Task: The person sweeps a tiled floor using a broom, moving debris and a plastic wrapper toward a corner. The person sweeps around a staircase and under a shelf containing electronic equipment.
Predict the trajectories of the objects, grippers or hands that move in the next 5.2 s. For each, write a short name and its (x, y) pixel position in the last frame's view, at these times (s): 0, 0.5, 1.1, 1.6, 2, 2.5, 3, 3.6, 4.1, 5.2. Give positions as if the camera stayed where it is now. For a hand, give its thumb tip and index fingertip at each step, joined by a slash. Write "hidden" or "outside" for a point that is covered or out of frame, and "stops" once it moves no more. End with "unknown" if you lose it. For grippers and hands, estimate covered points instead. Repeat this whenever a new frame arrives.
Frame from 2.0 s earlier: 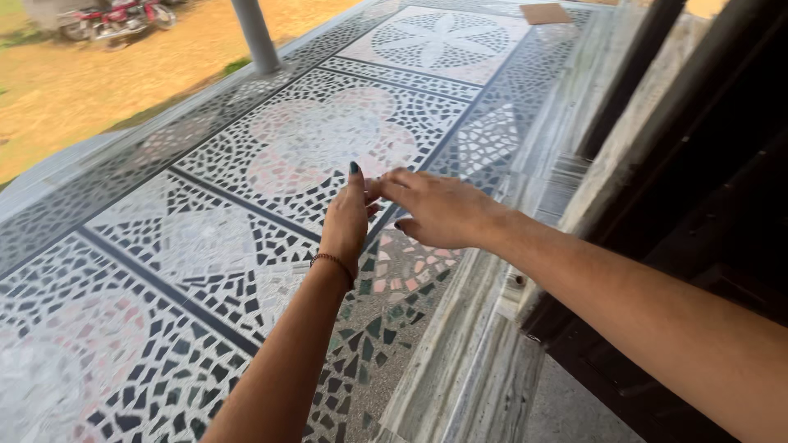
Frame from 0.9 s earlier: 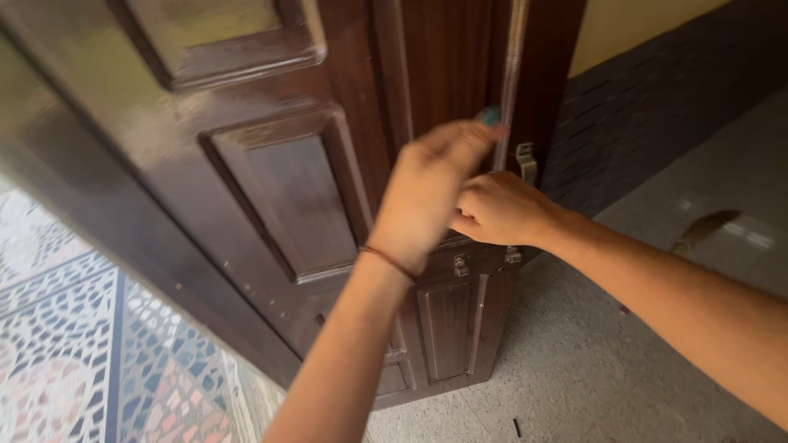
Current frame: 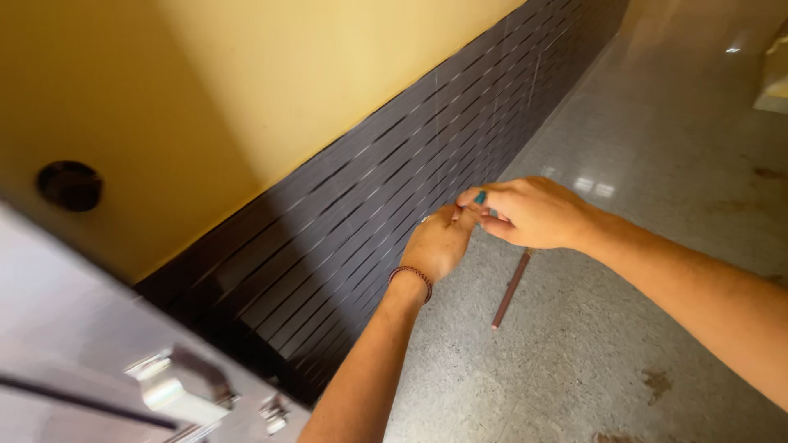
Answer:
grass broom with pinkish-brown handle: (527, 255) (527, 255) (527, 255) (527, 255) (527, 255) (462, 262) (475, 240) (496, 230) (547, 233) (674, 242)
left hand: (476, 201)/(464, 219) (509, 187)/(493, 203) (452, 262)/(444, 251) (461, 322)/(443, 321) (457, 328)/(445, 332) (460, 334)/(447, 338) (473, 307)/(463, 310) (504, 285)/(492, 289) (540, 286)/(540, 293) (647, 243)/(647, 237)
right hand: (484, 225)/(464, 206) (512, 208)/(501, 196) (460, 262)/(448, 252) (460, 306)/(454, 306) (461, 317)/(451, 313) (466, 319)/(453, 317) (472, 295)/(468, 294) (496, 289)/(493, 282) (531, 282)/(529, 276) (639, 266)/(643, 266)

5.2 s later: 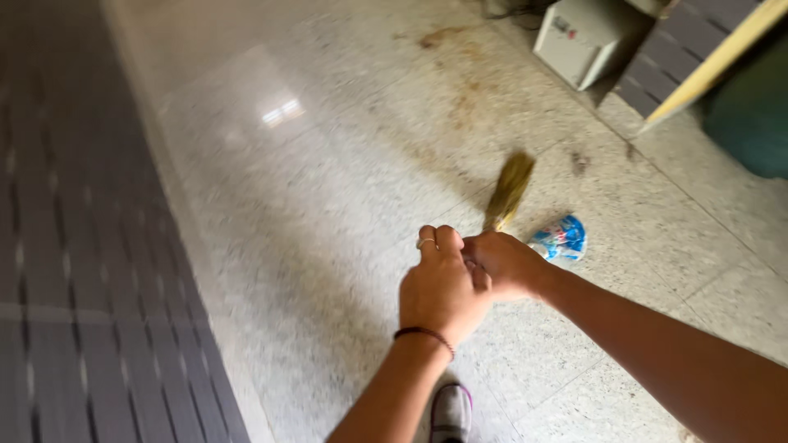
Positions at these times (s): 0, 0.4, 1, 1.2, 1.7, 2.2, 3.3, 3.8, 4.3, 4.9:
grass broom with pinkish-brown handle: (496, 225) (504, 136) (413, 53) (394, 18) outside outside outside outside outside outside
blue plastic wrapper: (561, 240) (561, 240) (561, 240) (561, 240) (561, 240) (561, 240) (561, 240) (483, 174) (503, 205) (515, 237)
left hand: (473, 268)/(455, 250) (523, 215)/(504, 221) (487, 179)/(483, 173) (457, 162)/(464, 150) (424, 115)/(430, 105) (422, 19)/(412, 27) outside outside (359, 25)/(360, 28) (357, 49)/(351, 57)
right hand: (472, 279)/(472, 271) (484, 247)/(487, 245) (452, 215)/(463, 193) (438, 194)/(456, 184) (418, 166)/(435, 164) (401, 88)/(425, 78) outside (334, 24)/(341, 33) (360, 60)/(367, 65) (378, 99)/(380, 102)

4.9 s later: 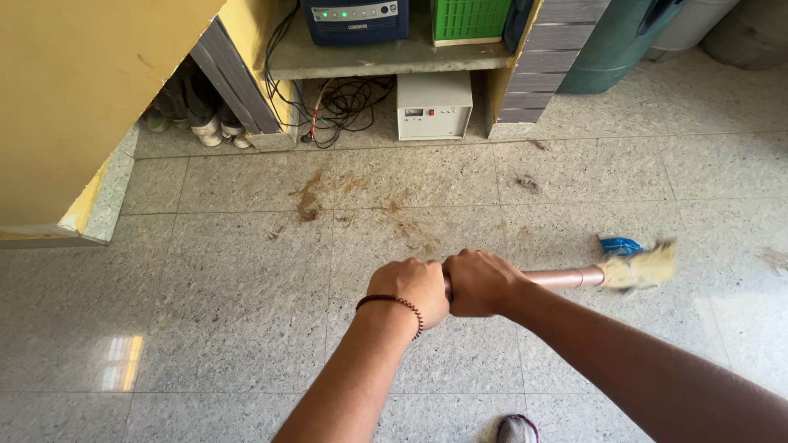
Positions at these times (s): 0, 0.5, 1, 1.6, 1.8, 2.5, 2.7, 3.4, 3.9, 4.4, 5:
grass broom with pinkish-brown handle: (571, 278) (534, 243) (431, 254) (140, 295) (37, 279) outside outside outside outside outside outside
left hand: (436, 294)/(426, 303) (405, 297)/(404, 294) (293, 309)/(298, 305) outside outside outside outside outside outside outside outside
right hand: (462, 295)/(467, 297) (430, 292)/(436, 287) (332, 302)/(338, 297) (33, 350)/(57, 342) outside outside outside outside outside outside outside

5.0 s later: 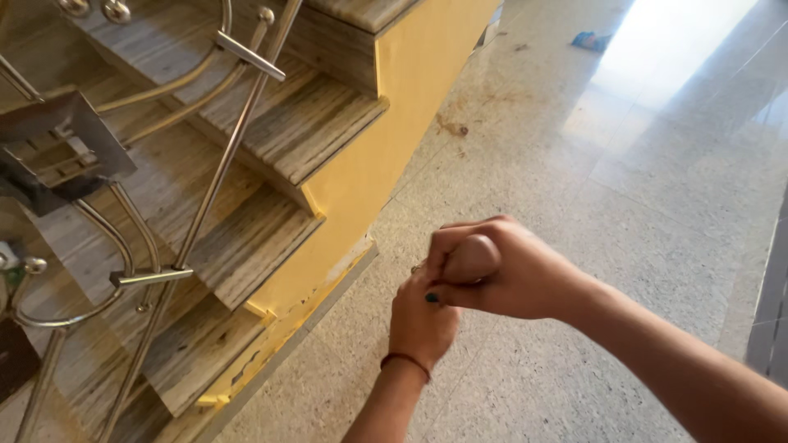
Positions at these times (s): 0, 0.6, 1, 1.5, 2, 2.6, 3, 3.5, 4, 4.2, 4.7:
grass broom with pinkish-brown handle: (465, 262) (384, 324) outside (407, 373) (411, 370) (453, 402) (524, 304) (554, 395) (551, 321) (461, 401) (403, 418)
left hand: (449, 297)/(456, 277) (403, 327)/(392, 311) outside (471, 392)/(470, 371) (494, 345)/(502, 327) (525, 394)/(526, 363) (620, 326)/(603, 320) (565, 421)/(552, 408) (672, 325)/(655, 336) (624, 382)/(587, 361) (417, 406)/(415, 422)
right hand: (433, 295)/(430, 279) (394, 248)/(398, 263) outside (456, 414)/(443, 411) (542, 341)/(526, 342) (522, 385)/(515, 378) (635, 334)/(626, 344) (548, 381)/(550, 396) (681, 345)/(677, 371) (613, 343)/(612, 355) (406, 406)/(410, 410)

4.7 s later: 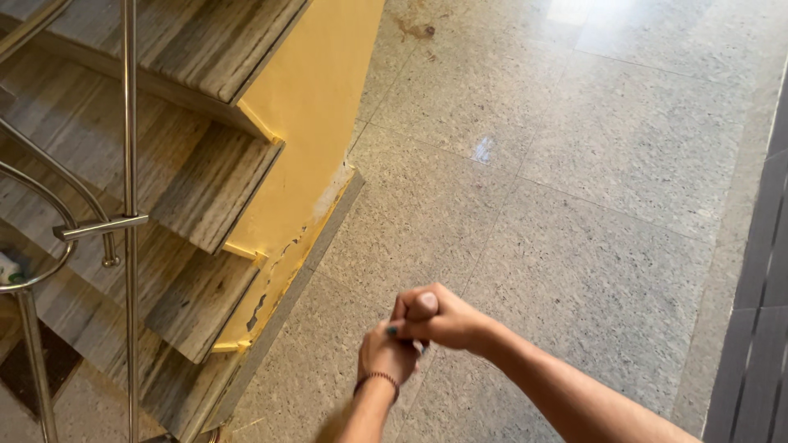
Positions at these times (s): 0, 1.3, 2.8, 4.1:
grass broom with pinkish-brown handle: (400, 345) (595, 201) outside outside
left hand: (415, 333)/(416, 348) (708, 231)/(716, 218) outside outside
right hand: (397, 331)/(402, 333) (714, 196)/(703, 219) unknown

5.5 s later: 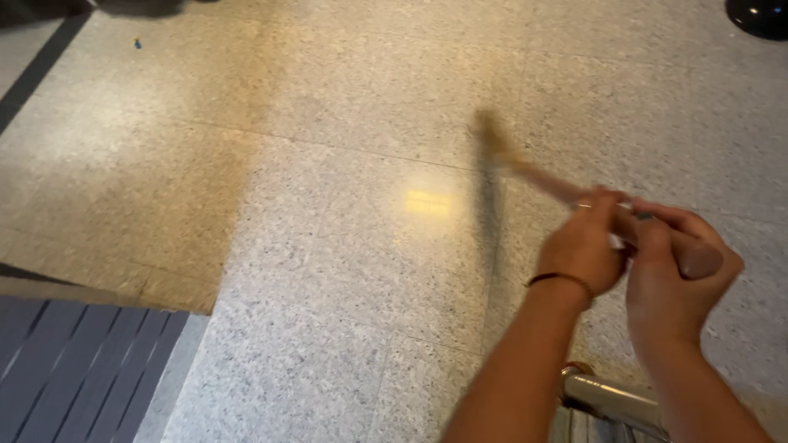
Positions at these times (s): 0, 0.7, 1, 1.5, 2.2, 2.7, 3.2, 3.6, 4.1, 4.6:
grass broom with pinkish-brown handle: (554, 187) (565, 208) (476, 204) (389, 286) outside (306, 430) outside outside (401, 380) outside
left hand: (633, 250)/(621, 194) (608, 239)/(609, 228) (530, 233)/(515, 216) (460, 286)/(441, 270) outside (381, 361)/(369, 348) (415, 411)/(410, 405) (390, 374)/(386, 386) (466, 294)/(464, 309) outside
right hand: (647, 221)/(630, 214) (620, 233)/(616, 223) (534, 230)/(523, 221) (462, 285)/(448, 275) outside (387, 347)/(387, 360) (403, 401)/(403, 406) (383, 350)/(388, 370) (454, 289)/(457, 300) outside

